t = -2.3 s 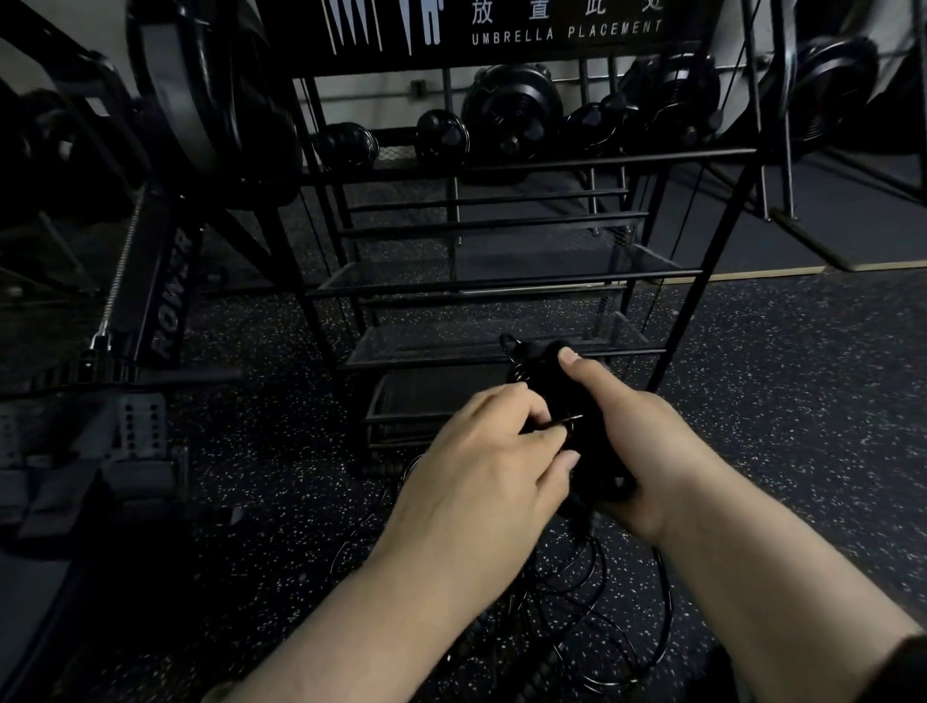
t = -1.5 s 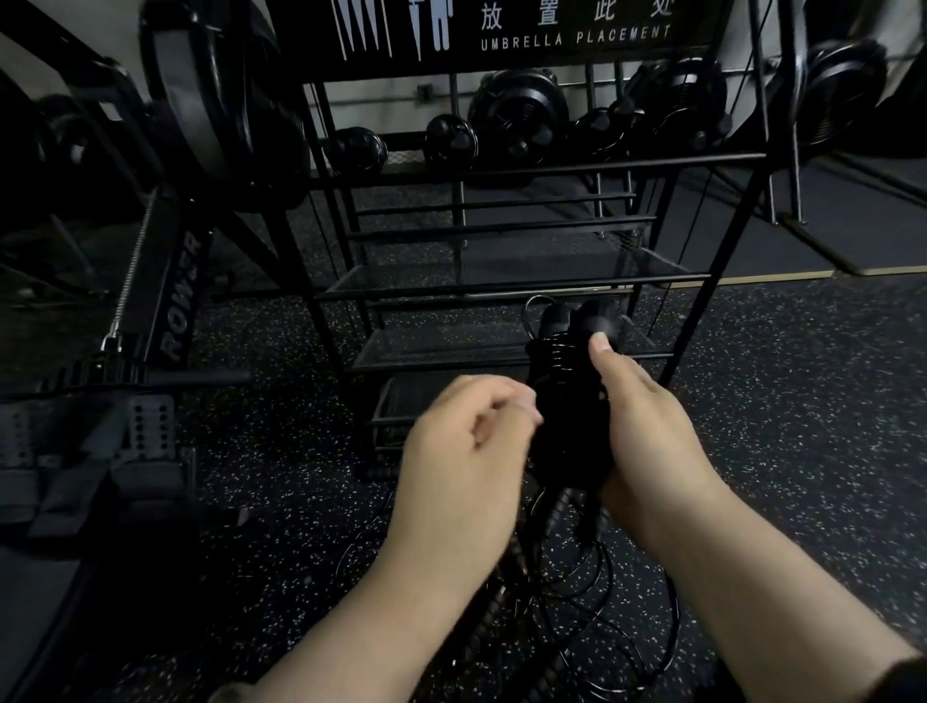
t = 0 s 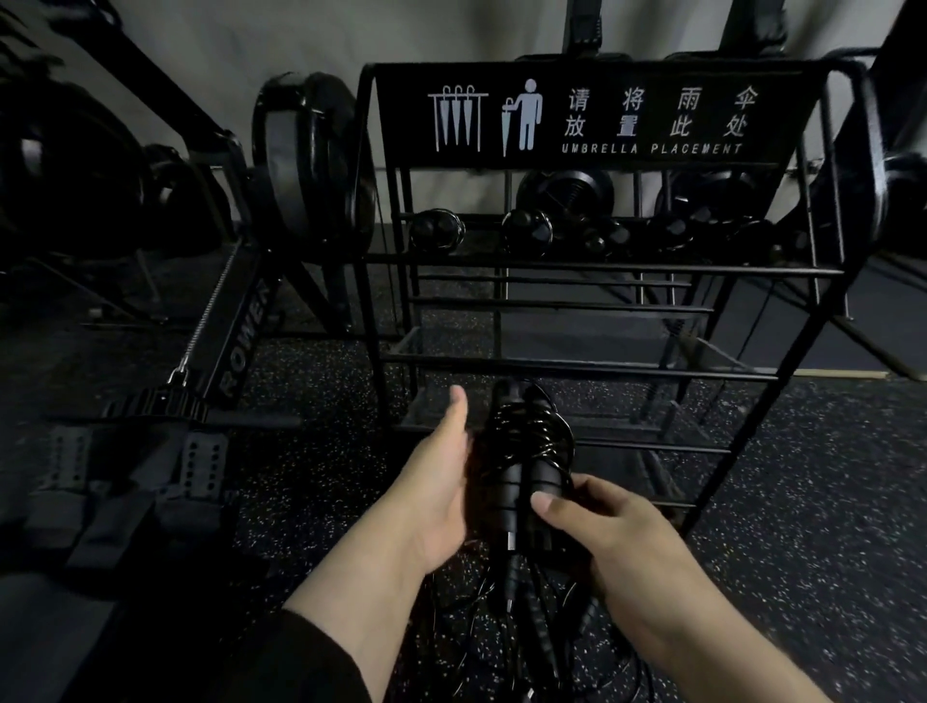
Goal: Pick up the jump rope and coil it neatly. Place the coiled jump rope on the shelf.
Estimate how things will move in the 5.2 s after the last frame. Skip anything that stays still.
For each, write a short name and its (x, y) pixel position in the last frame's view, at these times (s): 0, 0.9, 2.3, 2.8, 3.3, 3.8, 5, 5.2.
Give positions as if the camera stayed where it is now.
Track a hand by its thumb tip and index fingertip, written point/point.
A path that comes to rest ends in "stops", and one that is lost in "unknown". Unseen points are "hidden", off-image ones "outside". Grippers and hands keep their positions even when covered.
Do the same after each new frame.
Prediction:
black jump rope with foam handles: (523, 464) (447, 327) (436, 321) stops
black jump rope with thick ribbed handles: hidden hidden outside outside (534, 601) (580, 485) (705, 468) (719, 460)
left hand: (463, 379)/(518, 424) (370, 358)/(386, 372) (486, 596)/(469, 614) (466, 621)/(452, 630) (506, 599)/(497, 610) (525, 530)/(528, 562) (607, 540)/(626, 529) (596, 581)/(596, 607)
right hand: (536, 503)/(529, 493) (424, 318)/(431, 322) (564, 679)/(561, 685) outside (513, 615)/(534, 590) (609, 456)/(609, 464) (652, 496)/(666, 475) (670, 492)/(687, 478)

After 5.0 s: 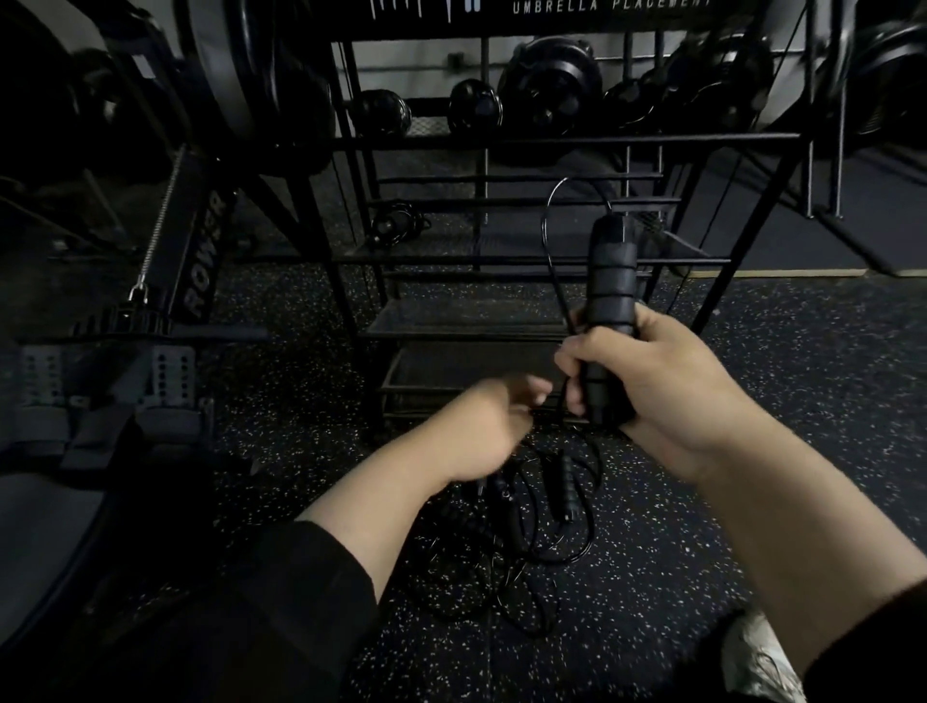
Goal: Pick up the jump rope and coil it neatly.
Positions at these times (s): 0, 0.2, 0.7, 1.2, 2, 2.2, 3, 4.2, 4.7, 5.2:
black jump rope with thick ribbed handles: (608, 319) (625, 313) (572, 372) (565, 340) (478, 406) (492, 398) (469, 447) (560, 363) (553, 365) (523, 480)
left hand: (536, 406)/(557, 398) (531, 446)/(531, 468) (505, 376)/(529, 370) (515, 394)/(539, 397) (415, 306)/(441, 302) (477, 314)/(504, 347) (456, 334)/(484, 359) (483, 300)/(528, 306) (503, 378)/(491, 413) (530, 482)/(497, 451)
right hand: (561, 351)/(575, 331) (576, 344)/(591, 329) (546, 408)/(546, 397) (532, 356)/(536, 346) (460, 423)/(457, 409) (481, 385)/(474, 380) (456, 454)/(439, 446) (564, 358)/(506, 350) (549, 385)/(550, 381) (539, 515)/(526, 487)

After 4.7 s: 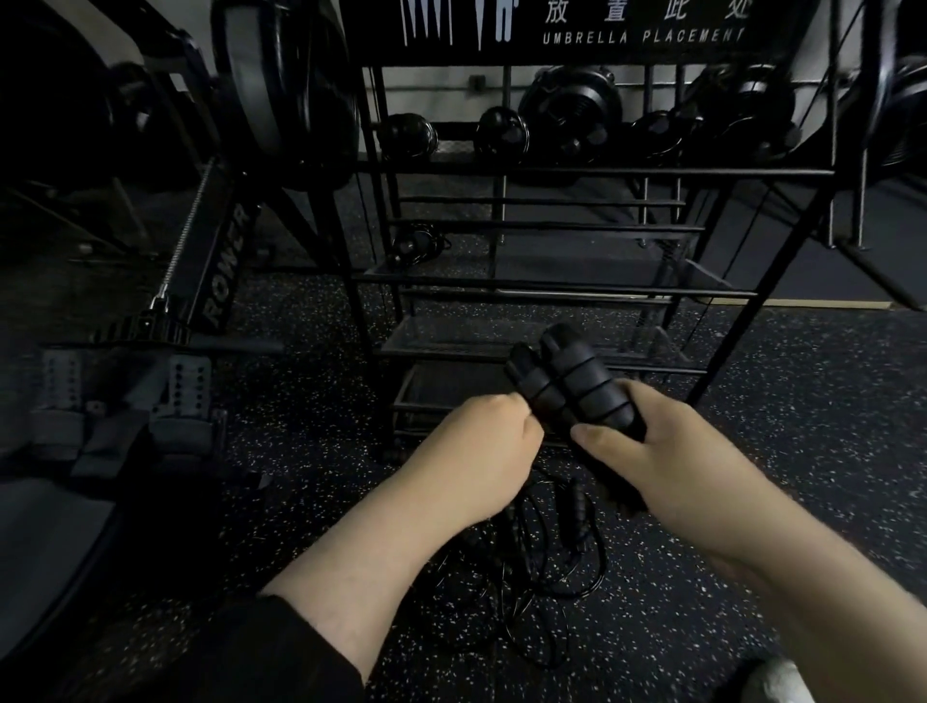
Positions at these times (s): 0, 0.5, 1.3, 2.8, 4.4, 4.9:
black jump rope with thick ribbed handles: (582, 406) (551, 525) (528, 525) (519, 534) (530, 535) (592, 360)
left hand: (525, 411)/(512, 448) (553, 525)/(520, 491) (557, 455)/(520, 468) (567, 451)/(519, 465) (564, 492)/(548, 460) (543, 379)/(542, 429)
right hand: (575, 423)/(576, 419) (560, 559)/(546, 528) (538, 546)/(521, 527) (526, 545)/(513, 534) (540, 573)/(530, 509) (620, 394)/(602, 343)

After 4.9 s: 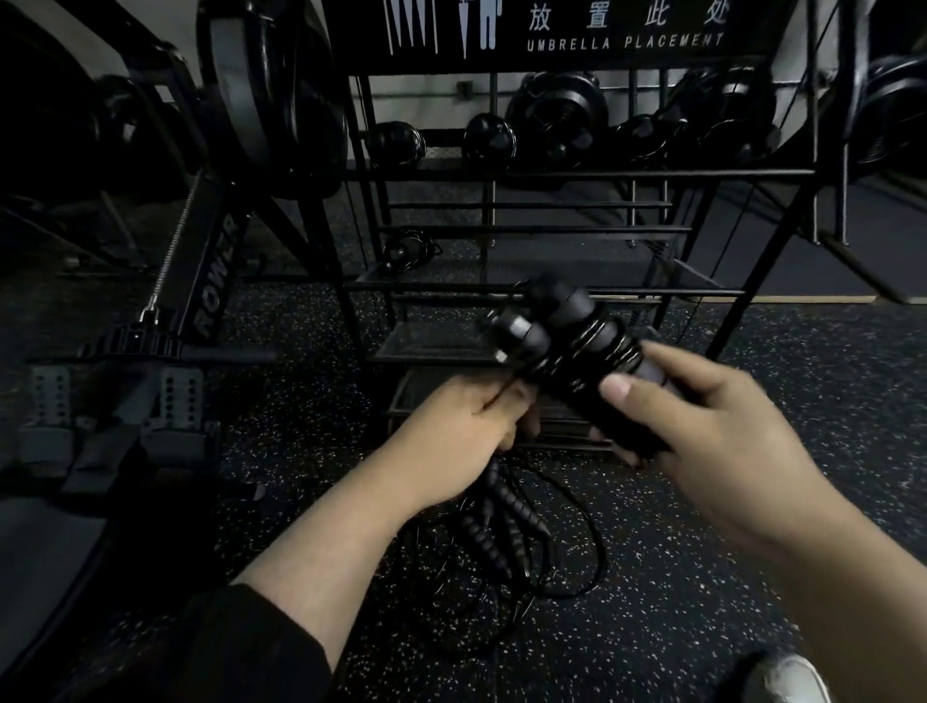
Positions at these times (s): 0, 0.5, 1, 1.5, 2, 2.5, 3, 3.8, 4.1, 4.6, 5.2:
black jump rope with thick ribbed handles: (582, 362) (614, 353) (573, 451) (514, 544) (586, 357) (590, 353) (568, 427) (510, 498) (525, 478) (578, 363) (557, 357)
left hand: (535, 382)/(536, 433) (553, 426)/(555, 440) (564, 466)/(557, 463) (578, 526)/(555, 480) (535, 396)/(540, 420) (553, 410)/(521, 446) (537, 446)/(553, 445) (544, 414)/(515, 412) (532, 387)/(499, 390) (500, 385)/(519, 401) (529, 400)/(516, 409)
right hand: (611, 396)/(592, 345) (622, 364)/(642, 325) (563, 478)/(556, 455) (520, 586)/(541, 549) (628, 344)/(623, 364) (625, 349)/(605, 379) (553, 438)/(570, 405) (569, 494)/(528, 460) (573, 480)/(549, 448) (620, 389)/(615, 366) (572, 398)/(582, 319)

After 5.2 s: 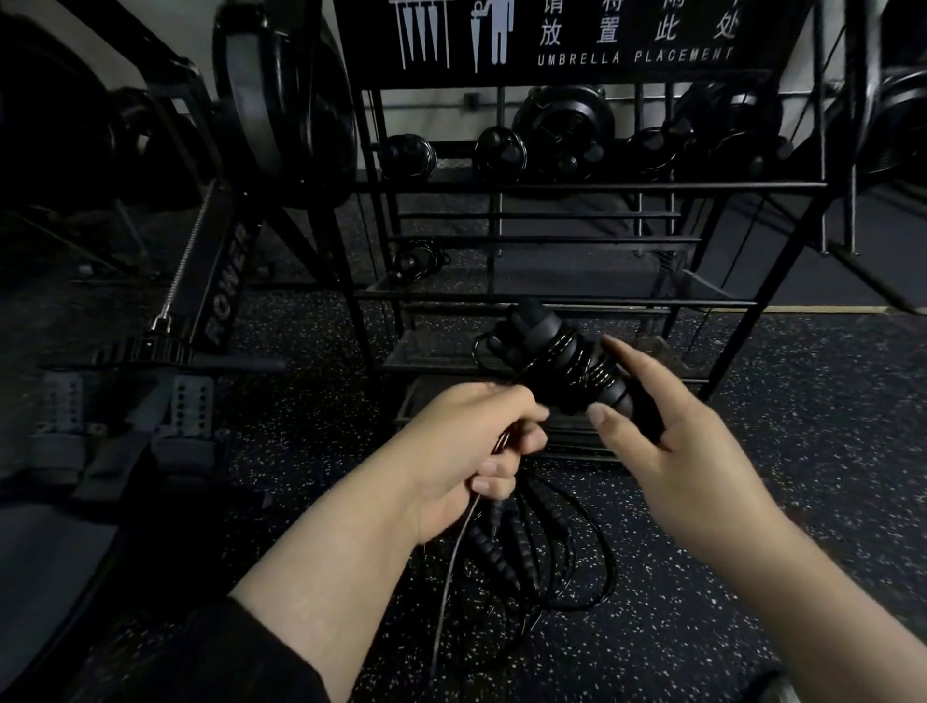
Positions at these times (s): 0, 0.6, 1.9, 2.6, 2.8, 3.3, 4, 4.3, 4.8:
black jump rope with thick ribbed handles: (572, 370) (582, 398) (571, 401) (574, 391) (572, 386) (578, 398) (593, 399) (608, 398) (609, 403)
left hand: (543, 412)/(531, 421) (577, 389)/(579, 410) (585, 391)/(591, 427) (592, 405)/(591, 431) (586, 401)/(574, 410) (573, 440)/(563, 436) (533, 404)/(558, 423) (571, 401)/(588, 372) (620, 426)/(599, 338)
right hand: (587, 411)/(597, 332) (566, 433)/(577, 392) (544, 458)/(582, 333) (573, 440)/(569, 369) (604, 407)/(583, 361) (598, 408)/(598, 350) (559, 458)/(594, 326) (585, 452)/(620, 339) (604, 403)/(594, 354)

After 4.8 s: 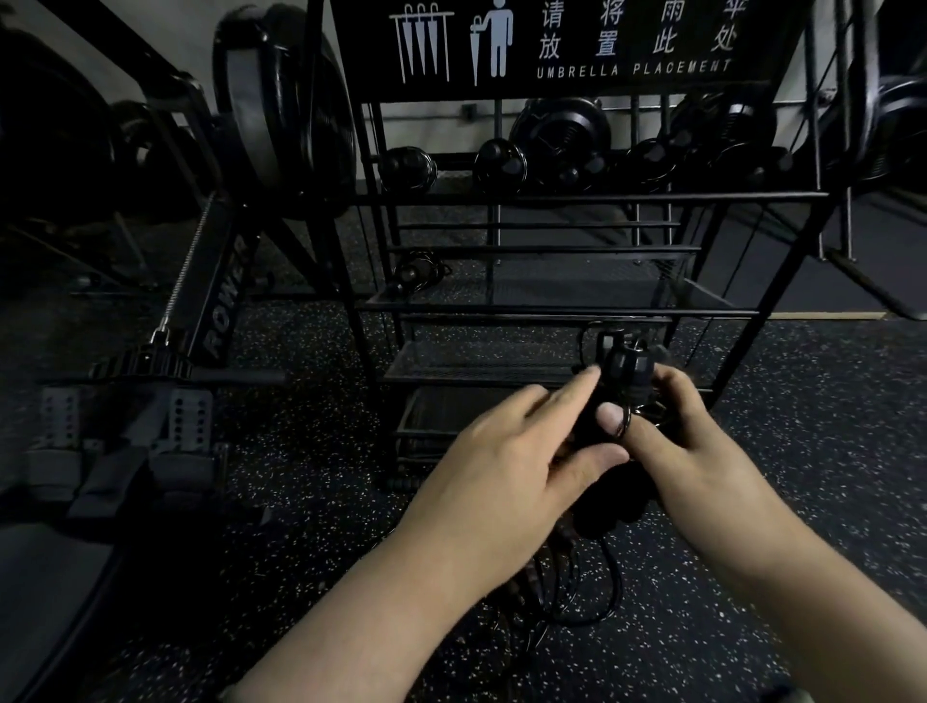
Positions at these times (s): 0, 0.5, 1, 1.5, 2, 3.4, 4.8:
black jump rope with thick ribbed handles: (620, 420) (599, 443) (604, 435) (600, 433) (580, 448) (581, 469) (587, 459)
left hand: (632, 446)/(607, 354) (535, 351)/(553, 361) (564, 380)/(567, 366) (578, 387)/(568, 360) (535, 386)/(553, 411) (536, 477)/(554, 451) (572, 423)/(576, 365)
right hand: (615, 421)/(602, 369) (606, 396)/(592, 365) (624, 394)/(581, 371) (606, 438)/(580, 373) (568, 454)/(561, 391) (577, 459)/(554, 407) (586, 431)/(564, 407)

